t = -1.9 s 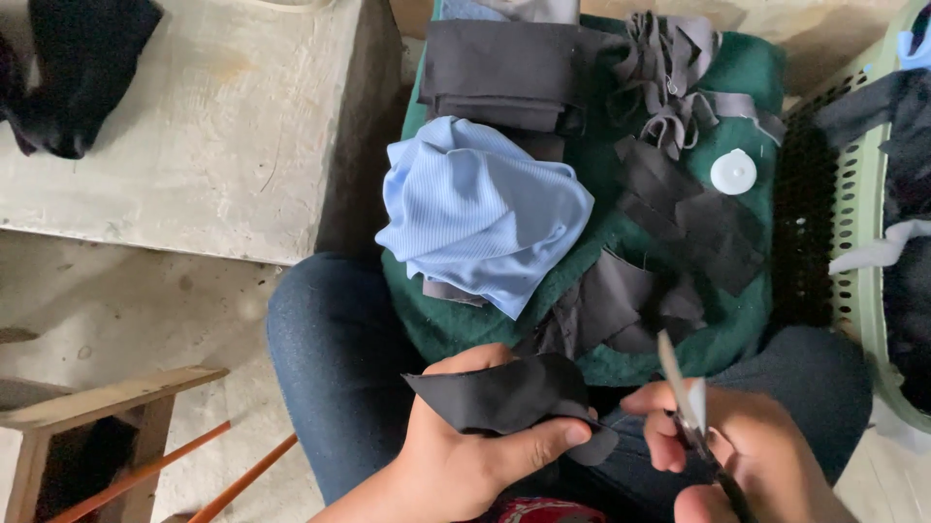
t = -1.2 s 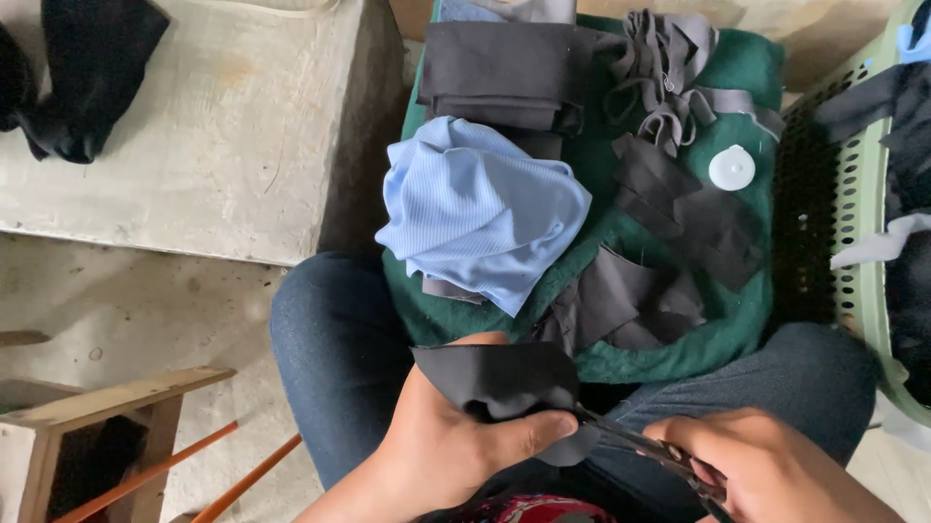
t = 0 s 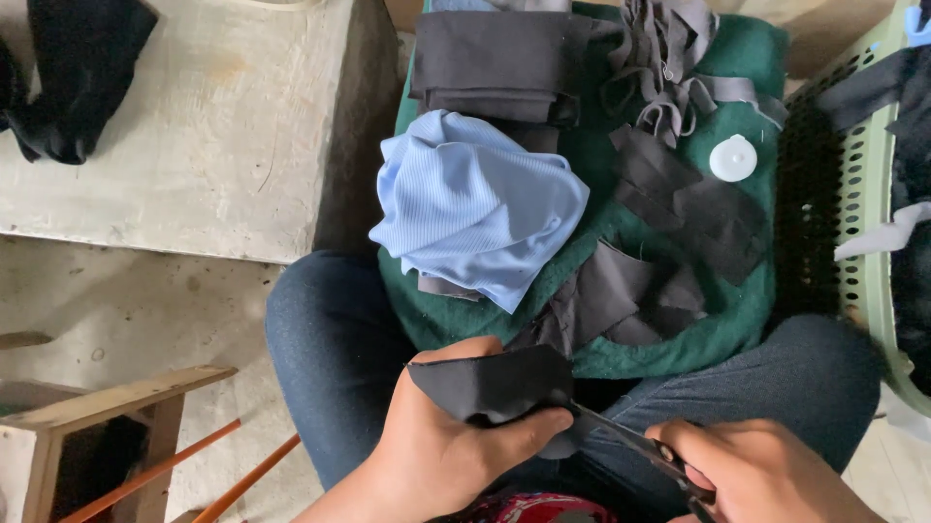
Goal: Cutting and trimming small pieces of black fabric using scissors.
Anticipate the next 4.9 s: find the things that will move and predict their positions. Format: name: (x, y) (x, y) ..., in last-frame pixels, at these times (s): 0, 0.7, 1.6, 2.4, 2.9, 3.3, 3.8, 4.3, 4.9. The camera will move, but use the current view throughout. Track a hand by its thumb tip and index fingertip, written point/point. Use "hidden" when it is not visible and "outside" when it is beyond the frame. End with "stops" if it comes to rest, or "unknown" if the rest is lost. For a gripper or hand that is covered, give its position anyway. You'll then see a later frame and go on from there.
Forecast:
black-handled scissors: (665, 459) (658, 452) (661, 442) (660, 434) stops
small black fabric piece with chalk marks: (506, 388) (506, 385) (520, 396) (518, 390) (522, 394) (521, 397) (525, 397) (527, 394) (532, 400)
left hand: (568, 415)/(499, 416) (565, 413)/(518, 406) (575, 430)/(561, 402) (574, 422)/(561, 404) (579, 429)/(563, 415) (577, 432)/(565, 425) (577, 437)/(563, 421) (582, 431)/(570, 423) (586, 442)/(571, 427)
right hand: (670, 510)/(643, 443) outside/(636, 433) (631, 487)/(635, 413) (617, 479)/(643, 397) (606, 473)/(645, 393) (623, 475)/(651, 386) (621, 479)/(649, 390) (619, 469)/(648, 388) (616, 468)/(645, 388)

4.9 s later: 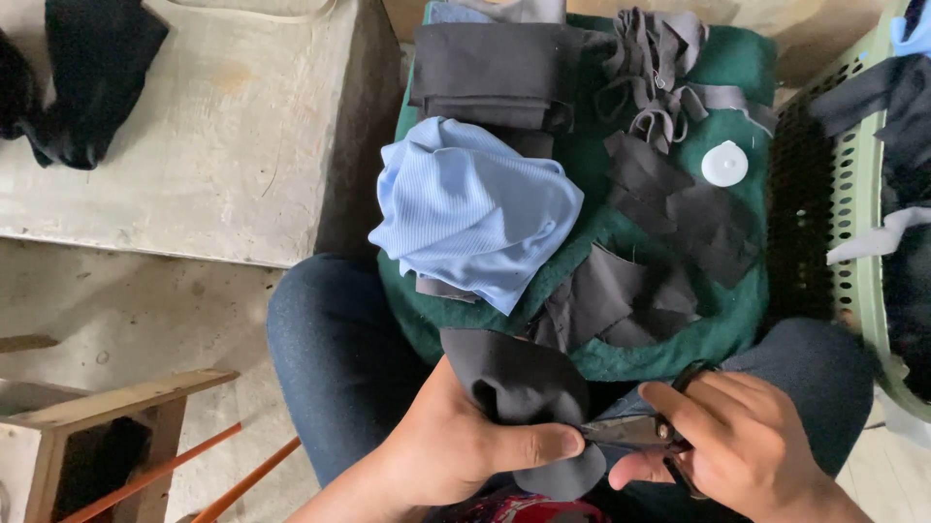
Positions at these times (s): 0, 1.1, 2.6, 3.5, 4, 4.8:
black-handled scissors: (663, 431) (665, 433) (677, 377) (687, 368) (686, 356) (700, 339)
small black fabric piece with chalk marks: (529, 395) (526, 396) (535, 400) (546, 391) (554, 408) (553, 418)
left hand: (581, 435)/(568, 422) (576, 436)/(563, 413) (586, 433)/(561, 412) (533, 378)/(554, 372) (541, 396)/(561, 404) (539, 405)/(565, 405)
right hand: (615, 469)/(643, 389) (622, 476)/(654, 392) (603, 411)/(614, 373) (621, 393)/(632, 349) (618, 390)/(629, 341) (639, 375)/(644, 321)

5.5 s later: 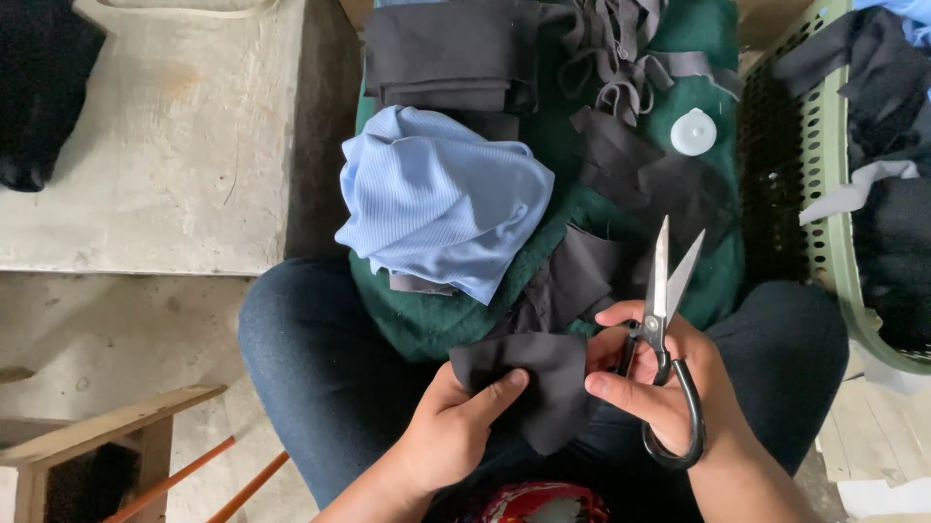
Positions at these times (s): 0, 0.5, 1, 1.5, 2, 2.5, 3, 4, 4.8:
black-handled scissors: (655, 336) (667, 319) (662, 327) (677, 332) (687, 448) (685, 447) (672, 443) (650, 443) (644, 441)
small black fabric piece with chalk marks: (535, 384) (536, 387) (529, 379) (523, 382) (517, 398) (514, 393) (513, 402) (516, 411) (518, 409)
left hand: (520, 373)/(541, 374) (519, 377)/(540, 380) (551, 411)/(550, 358) (547, 409)/(540, 382) (545, 428)/(543, 398) (541, 412)/(538, 338) (537, 427)/(538, 338) (537, 436)/(548, 341) (535, 435)/(548, 338)
right hand: (593, 381)/(599, 323) (602, 356)/(611, 308) (596, 363)/(604, 319) (611, 363)/(620, 318) (661, 511)/(611, 412) (675, 511)/(642, 410) (650, 507)/(626, 408) (616, 492)/(612, 398) (606, 485)/(613, 390)

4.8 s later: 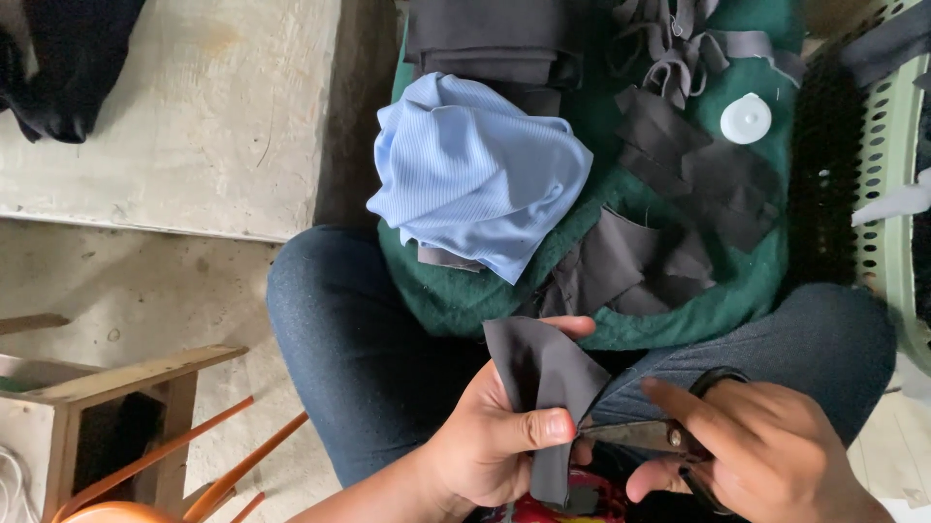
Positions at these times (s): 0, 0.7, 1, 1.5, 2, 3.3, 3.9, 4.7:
black-handled scissors: (675, 437) (667, 436) (720, 401) (681, 374) (708, 350) (746, 335) (747, 335) (736, 336)
small black fabric piece with chalk marks: (550, 392) (547, 391) (556, 385) (548, 374) (543, 372) (572, 381) (571, 377) (562, 375)
left hand: (568, 419)/(583, 324) (571, 416)/(575, 318) (604, 413)/(585, 356) (589, 390)/(566, 383) (587, 391)/(571, 386) (541, 376)/(583, 379) (527, 369)/(567, 373) (501, 363)/(557, 371)
right hand: (630, 477)/(646, 383) (614, 494)/(632, 391) (663, 441)/(661, 367) (610, 404)/(617, 343) (642, 380)/(649, 323) (651, 362)/(675, 297) (655, 363)/(676, 299) (635, 364)/(667, 300)

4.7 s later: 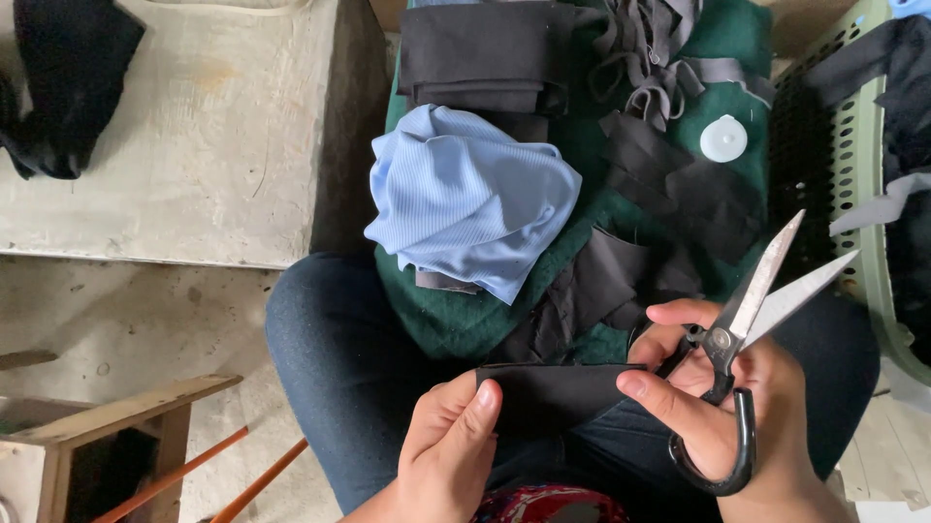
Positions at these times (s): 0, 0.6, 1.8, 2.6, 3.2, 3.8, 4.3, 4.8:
black-handled scissors: (720, 349) (720, 337) (706, 326) (635, 346) (620, 332) (628, 335) (635, 299) (650, 321)
small black fabric piece with chalk marks: (556, 394) (564, 382) (564, 353) (543, 333) (556, 403) (570, 386) (563, 367) (535, 350)
left hand: (495, 384)/(550, 390) (531, 373)/(550, 367) (540, 364)/(526, 358) (536, 353)/(544, 345) (562, 389)/(575, 335) (567, 394)/(582, 338) (572, 368)/(560, 380) (539, 343)/(516, 376)
right hand: (626, 379)/(653, 316) (630, 368)/(655, 310) (627, 353)/(650, 301) (556, 365)/(584, 316) (599, 384)/(568, 328) (604, 383)/(571, 326) (603, 350)/(585, 287) (590, 360)/(596, 296)

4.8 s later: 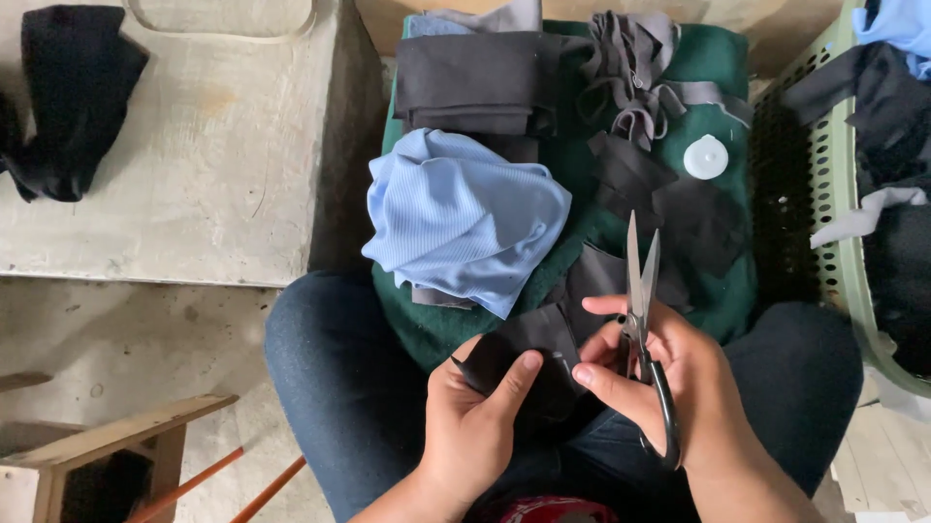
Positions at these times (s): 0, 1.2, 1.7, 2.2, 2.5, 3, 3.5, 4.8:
black-handled scissors: (639, 333) (644, 331) (653, 313) (656, 312) (669, 313) (644, 366) (634, 374) (651, 377)
small black fabric piece with chalk marks: (529, 363) (542, 381) (545, 387) (544, 390) (534, 387) (518, 379) (511, 364) (521, 383)
left hand: (533, 356)/(511, 388) (561, 381)/(563, 373) (559, 376)/(554, 393) (557, 381)/(545, 405) (547, 375)/(534, 399) (531, 368)/(524, 384) (522, 357)/(523, 350) (500, 359)/(526, 351)
right hand: (582, 372)/(587, 309) (579, 364)/(589, 307) (582, 347)/(595, 288) (586, 350)/(594, 288) (603, 349)/(612, 290) (582, 399)/(591, 343) (570, 406)/(582, 349) (585, 410)/(595, 350)

